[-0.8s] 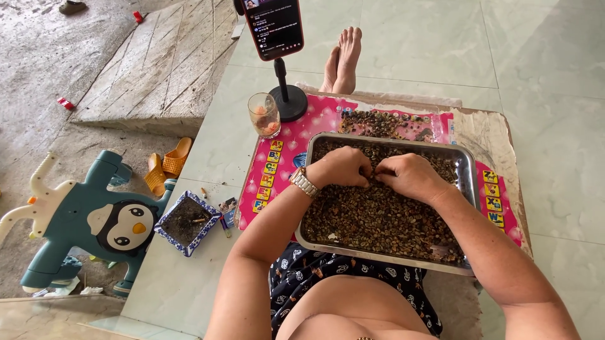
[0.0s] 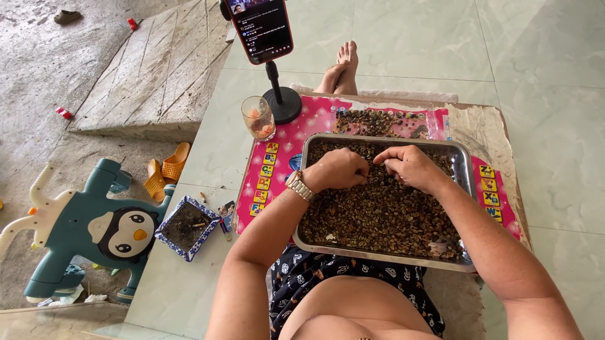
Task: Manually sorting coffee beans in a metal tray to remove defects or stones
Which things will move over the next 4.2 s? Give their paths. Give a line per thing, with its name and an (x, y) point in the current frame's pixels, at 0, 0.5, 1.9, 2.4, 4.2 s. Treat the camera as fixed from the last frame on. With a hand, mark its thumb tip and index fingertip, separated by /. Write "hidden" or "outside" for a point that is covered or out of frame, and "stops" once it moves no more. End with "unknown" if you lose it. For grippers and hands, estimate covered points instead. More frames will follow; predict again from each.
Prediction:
left hand: (364, 181)/(362, 178) (366, 164)/(370, 167) (365, 176)/(362, 175) (357, 165)/(364, 170) unknown
right hand: (388, 163)/(379, 165) (374, 180)/(375, 177) (374, 182)/(375, 183) (386, 174)/(378, 176) (369, 178)/(373, 181)

